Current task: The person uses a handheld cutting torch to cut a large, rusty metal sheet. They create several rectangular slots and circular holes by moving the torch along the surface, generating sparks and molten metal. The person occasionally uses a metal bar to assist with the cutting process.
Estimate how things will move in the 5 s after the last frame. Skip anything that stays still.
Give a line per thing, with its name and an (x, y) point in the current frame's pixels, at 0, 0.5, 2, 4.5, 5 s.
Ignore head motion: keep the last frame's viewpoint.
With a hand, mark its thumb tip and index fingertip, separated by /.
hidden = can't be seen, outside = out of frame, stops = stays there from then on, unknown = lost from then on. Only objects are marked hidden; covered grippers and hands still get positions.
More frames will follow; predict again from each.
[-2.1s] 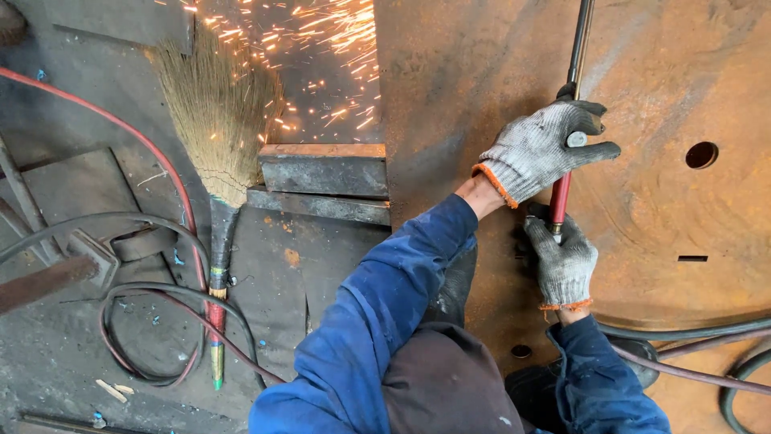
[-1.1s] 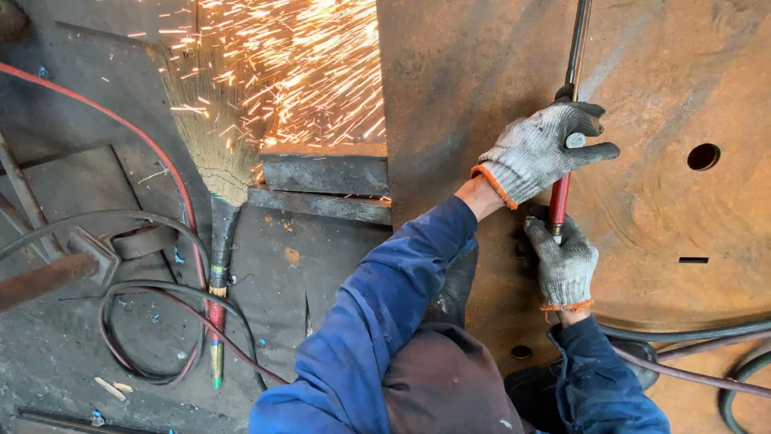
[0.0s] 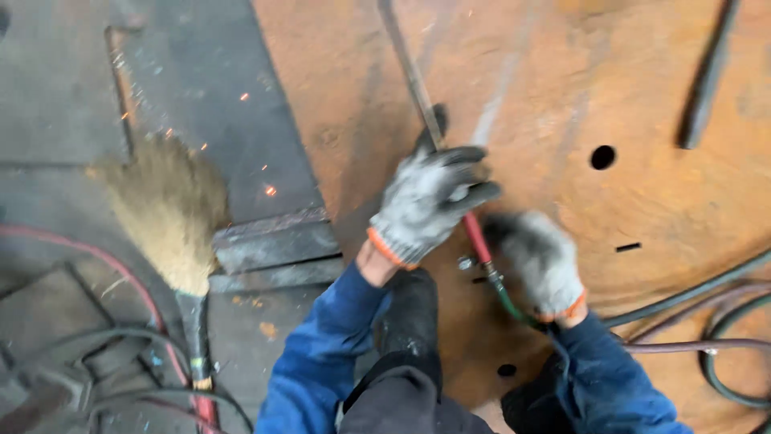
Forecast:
red-handled cutting torch: (441, 147) (455, 175) (491, 173) outside outside
metal chipping hammer: (716, 54) (743, 19) (622, 84) (513, 210) (513, 210)
left hand: (493, 201)/(483, 182) (504, 239)/(503, 221) (547, 236)/(539, 202) outside outside
right hand: (515, 226)/(512, 211) (676, 112)/(677, 108) (595, 153)/(581, 177) unknown

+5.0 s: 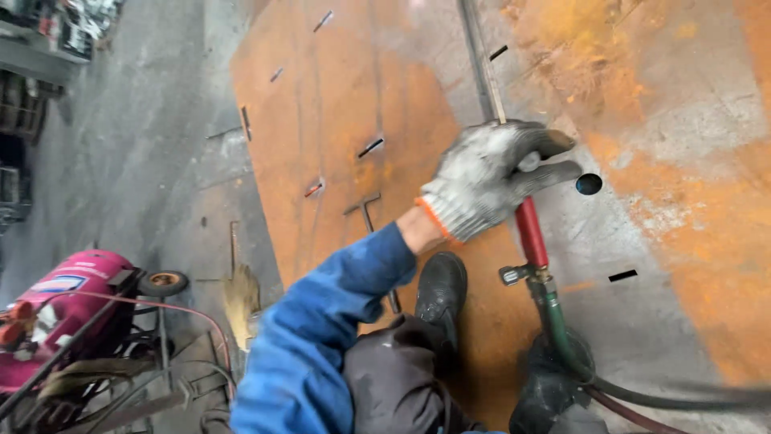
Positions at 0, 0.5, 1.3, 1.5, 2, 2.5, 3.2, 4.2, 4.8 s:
red-handled cutting torch: (504, 139) (549, 165) (548, 163) (542, 163) (535, 154) (532, 157) stops
left hand: (581, 177)/(570, 144) (588, 208)/(591, 184) (560, 199)/(575, 186) (561, 191)/(572, 180) (552, 173)/(562, 161) (552, 179)/(559, 167) (552, 181)/(558, 171) stops
right hand: (700, 301)/(689, 281) (566, 301)/(562, 285) (569, 254)/(550, 264) (571, 254)/(571, 265) (569, 242)/(574, 242) (564, 246)/(570, 246) (558, 244)/(565, 243) (557, 254)/(560, 247) (560, 247)/(566, 248)

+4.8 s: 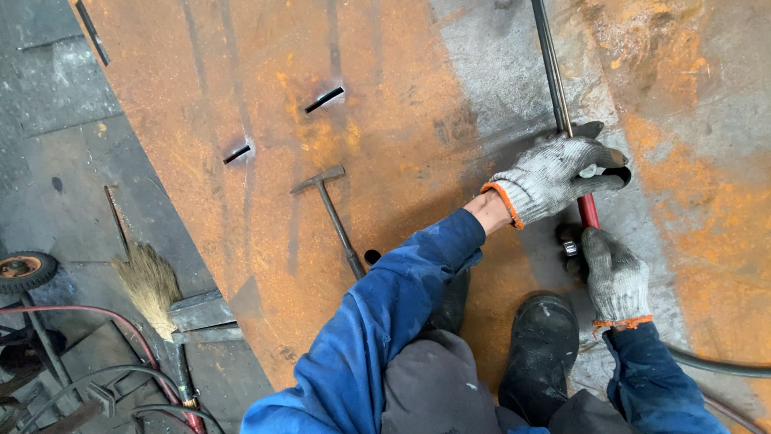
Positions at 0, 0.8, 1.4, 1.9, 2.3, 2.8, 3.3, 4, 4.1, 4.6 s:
left hand: (613, 186)/(617, 166) (613, 187)/(618, 166) (613, 189)/(619, 162) (582, 184)/(610, 163) (584, 189)/(608, 165) (589, 189)/(608, 170) (581, 184)/(611, 168) (598, 189)/(611, 172) (605, 191)/(607, 174) (615, 191)/(609, 174)

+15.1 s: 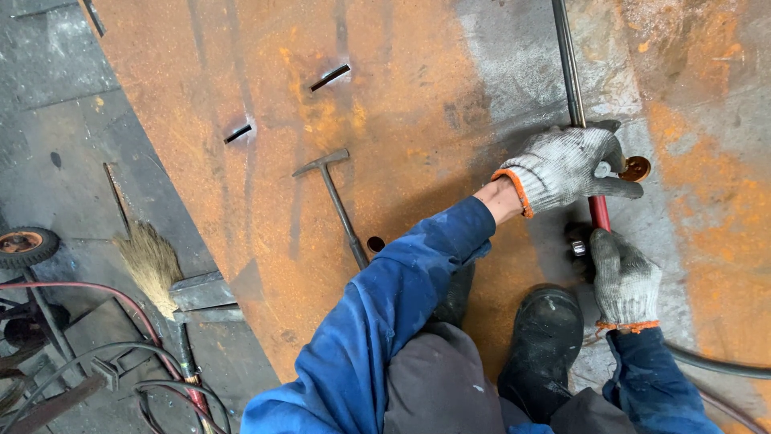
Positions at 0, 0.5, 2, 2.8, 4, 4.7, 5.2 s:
red-handled cutting torch: (579, 129) (581, 130) (590, 131) (665, 136) (729, 160) outside hidden
metal chipping hammer: (342, 212) (342, 212) (342, 212) (340, 211) (460, 15) outside (561, 185)
left hand: (634, 199)/(614, 166) (638, 200)/(614, 169) (626, 186)/(629, 165) (378, 248)/(346, 258) (418, 78)/(413, 62) (405, 68)/(400, 49) (520, 241)/(517, 225)
right hand: (600, 244)/(602, 238) (600, 241)/(601, 237) (606, 239)/(606, 241) (653, 262)/(622, 264) (698, 288)/(655, 292) (769, 345)/(724, 340) unknown

